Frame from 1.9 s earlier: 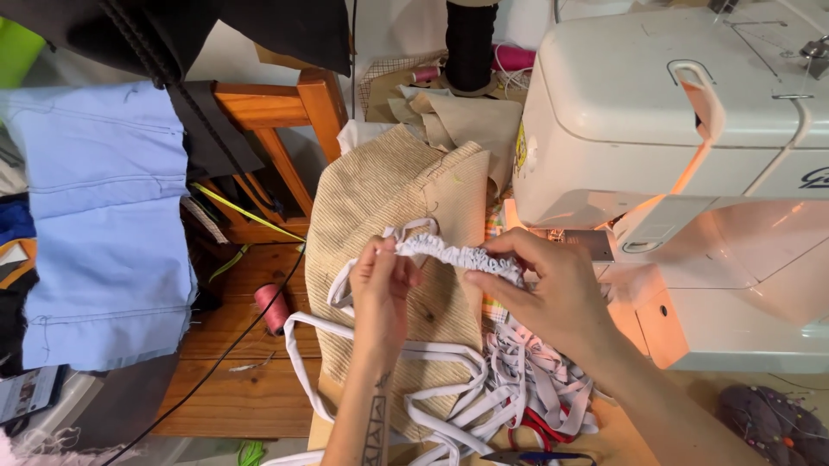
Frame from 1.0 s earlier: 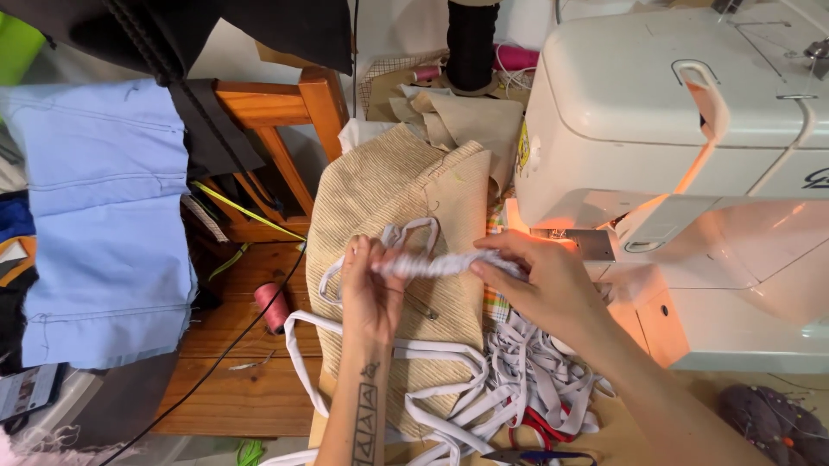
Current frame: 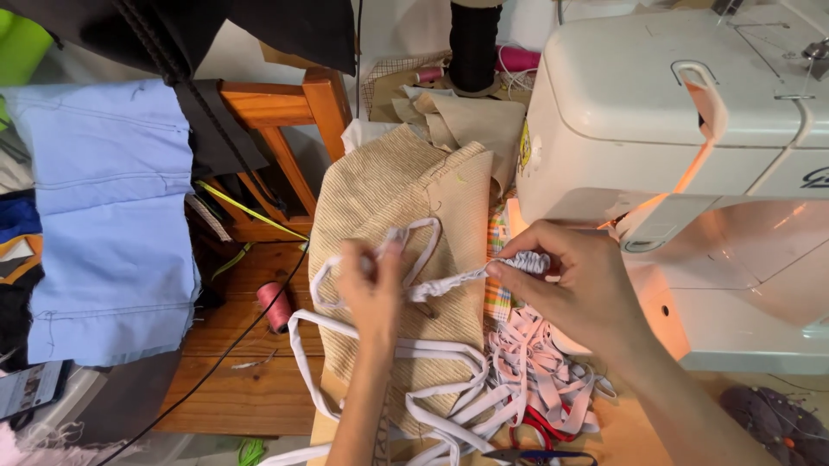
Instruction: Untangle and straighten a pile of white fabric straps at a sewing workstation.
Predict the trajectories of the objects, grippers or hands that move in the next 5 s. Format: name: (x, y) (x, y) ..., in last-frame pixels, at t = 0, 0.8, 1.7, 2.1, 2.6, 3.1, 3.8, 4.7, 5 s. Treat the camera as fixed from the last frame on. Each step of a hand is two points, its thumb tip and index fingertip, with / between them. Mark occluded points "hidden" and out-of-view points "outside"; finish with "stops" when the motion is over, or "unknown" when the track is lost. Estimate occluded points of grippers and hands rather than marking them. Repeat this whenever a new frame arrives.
long white fabric strap: (427, 287) (439, 253) (467, 276) (457, 242) (461, 269) (428, 280) (429, 270) (429, 260) (419, 263)
left hand: (400, 244)/(387, 256) (425, 263)/(422, 263) (472, 283)/(458, 261) (461, 258)/(447, 231) (449, 257)/(452, 260) (416, 243)/(418, 284) (407, 233)/(417, 257) (390, 236)/(405, 268) (350, 238)/(367, 263)
right hand: (497, 268)/(504, 251) (504, 266)/(505, 260) (473, 291)/(470, 259) (494, 263)/(483, 252) (469, 287)/(469, 268) (484, 290)/(484, 294) (507, 290)/(513, 279) (501, 275)/(499, 275) (505, 277)/(508, 277)

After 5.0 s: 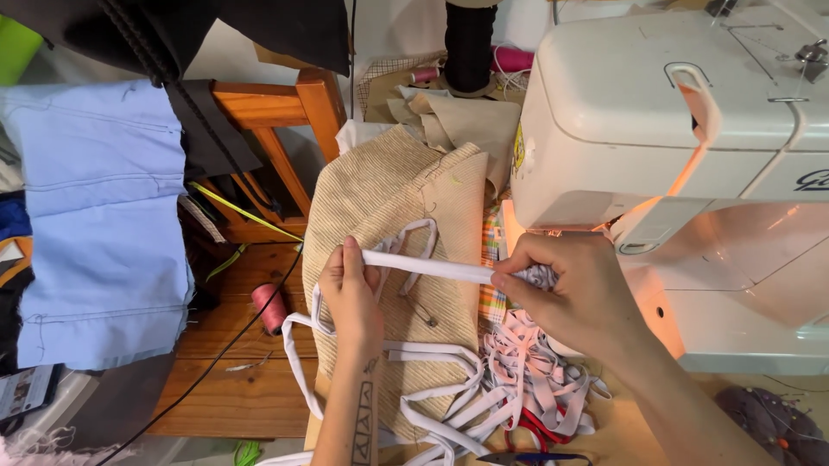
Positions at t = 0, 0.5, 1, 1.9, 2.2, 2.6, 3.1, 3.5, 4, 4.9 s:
long white fabric strap: (414, 265) (426, 244) (442, 268) (421, 255) (456, 262) (468, 270) (449, 262) (449, 291) (429, 287) (430, 264)
left hand: (346, 240)/(362, 265) (386, 240)/(402, 259) (461, 268)/(468, 266) (369, 245)/(386, 258) (428, 254)/(452, 229) (462, 263)/(468, 281) (425, 253)/(441, 257) (416, 247)/(424, 268) (386, 244)/(390, 270) (402, 240)/(407, 276)
right hand: (500, 280)/(504, 280) (507, 286)/(511, 276) (474, 276)/(455, 264) (499, 273)/(495, 271) (494, 268)/(495, 264) (480, 279)/(480, 280) (487, 277)/(484, 260) (486, 297)/(485, 289) (493, 292)/(501, 285) (502, 278)/(503, 270)

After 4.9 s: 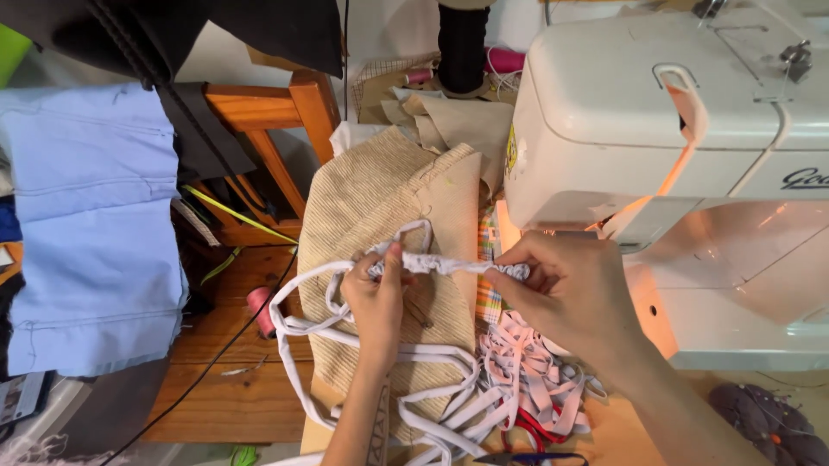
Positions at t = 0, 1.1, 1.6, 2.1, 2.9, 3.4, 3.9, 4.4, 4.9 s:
long white fabric strap: (425, 263) (447, 272) (447, 272) (433, 269) (427, 262) (458, 280) (455, 279) (460, 269) (435, 257)
left hand: (396, 240)/(402, 276) (429, 251)/(441, 273) (430, 246)/(440, 281) (408, 247)/(415, 276) (397, 242)/(412, 260) (438, 281)/(463, 252) (424, 264)/(440, 271) (449, 263)/(446, 280) (412, 251)/(409, 276)
right hand: (496, 277)/(497, 268) (462, 301)/(464, 257) (473, 285)/(476, 283) (479, 282)/(482, 279) (492, 294)/(502, 276) (467, 283)/(455, 274) (460, 293)/(454, 279) (479, 278)/(482, 274) (493, 269)/(496, 273)

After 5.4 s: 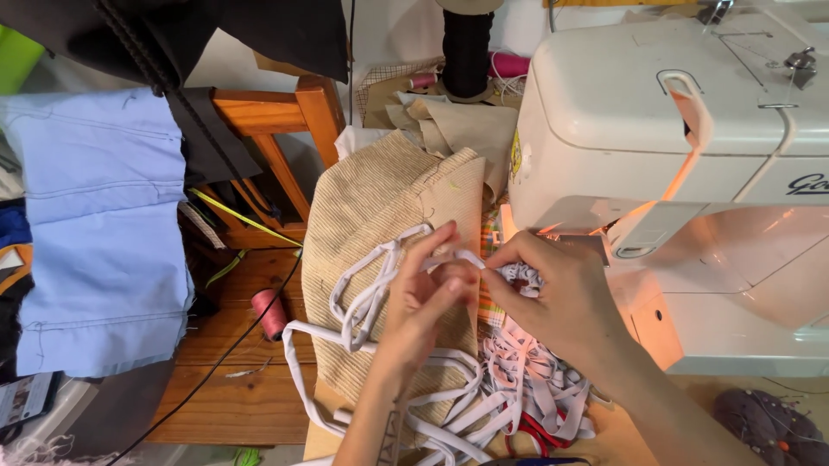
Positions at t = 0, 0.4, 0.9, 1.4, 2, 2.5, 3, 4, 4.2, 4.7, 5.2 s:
long white fabric strap: (453, 256) (468, 266) (464, 276) (434, 264) (461, 259) (477, 280) (435, 265) (442, 258) (440, 262) (446, 288) (420, 284)
left hand: (459, 279)/(451, 228) (472, 279)/(454, 224) (452, 269)/(468, 277) (383, 242)/(401, 274) (446, 257)/(455, 294) (461, 268)/(477, 286) (397, 246)/(410, 278) (411, 256)/(426, 284) (415, 256)/(402, 268) (420, 264)/(424, 293) (358, 261)/(367, 282)
right hand: (486, 269)/(492, 269) (492, 273)/(466, 256) (471, 292)/(484, 259) (498, 277)/(504, 272) (469, 303)/(473, 241) (473, 290)/(463, 281) (487, 281)/(482, 277) (490, 283)/(490, 265) (481, 272)/(481, 249) (482, 296)/(483, 286) (520, 287)/(524, 270)

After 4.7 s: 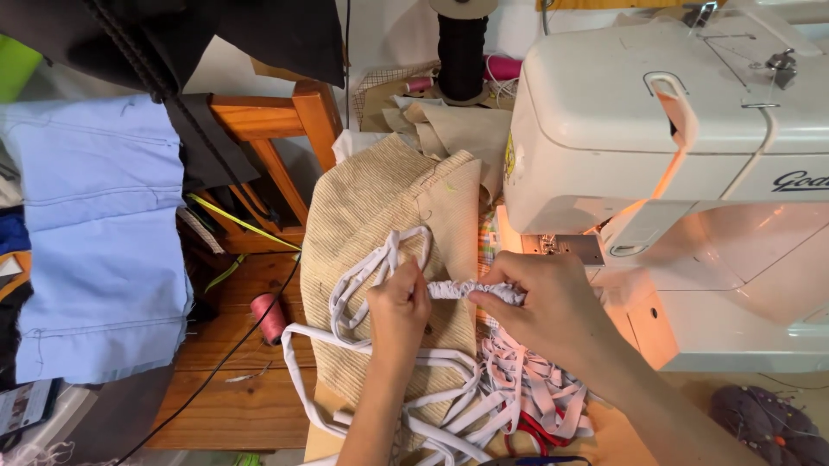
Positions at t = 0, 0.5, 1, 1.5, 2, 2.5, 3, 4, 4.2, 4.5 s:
long white fabric strap: (446, 289) (419, 285) (430, 279) (465, 291) (451, 279) (452, 278) (434, 283) (440, 287) (437, 286) (426, 284)
left hand: (419, 265)/(423, 294) (358, 262)/(367, 283) (398, 253)/(399, 267) (449, 265)/(472, 276) (430, 250)/(437, 289) (428, 257)/(430, 281) (402, 258)/(409, 283) (434, 257)/(448, 292) (395, 248)/(404, 278) (368, 244)/(377, 271)
right hand: (481, 296)/(482, 285) (518, 286)/(522, 269) (474, 307)/(501, 272) (452, 306)/(441, 275) (476, 286)/(470, 278) (470, 296)/(467, 267) (501, 276)/(504, 267) (469, 288)/(463, 285) (488, 288)/(481, 279) (496, 285)/(492, 278)

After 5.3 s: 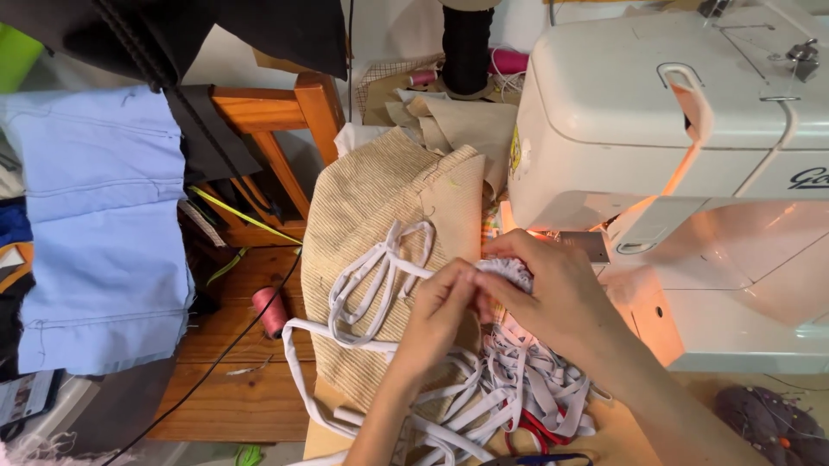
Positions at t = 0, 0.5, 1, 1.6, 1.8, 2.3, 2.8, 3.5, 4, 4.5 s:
long white fabric strap: (425, 273) (448, 268) (438, 276) (416, 281) (413, 279) (443, 276) (449, 282) (440, 288) (426, 286) (418, 273)
left hand: (472, 276)/(494, 294) (427, 248)/(431, 288) (388, 244)/(394, 277) (355, 257)/(361, 281) (348, 261)/(355, 275) (411, 252)/(410, 270) (415, 244)/(424, 280) (422, 252)/(421, 292) (370, 264)/(383, 286) (468, 260)/(479, 289)
right hand: (483, 275)/(483, 250) (483, 286)/(488, 283) (480, 276)/(491, 262) (500, 282)/(516, 279) (520, 271)/(534, 264) (459, 297)/(466, 248) (473, 288)/(472, 278) (492, 290)/(497, 283) (501, 282)/(510, 274) (485, 279)/(485, 256)

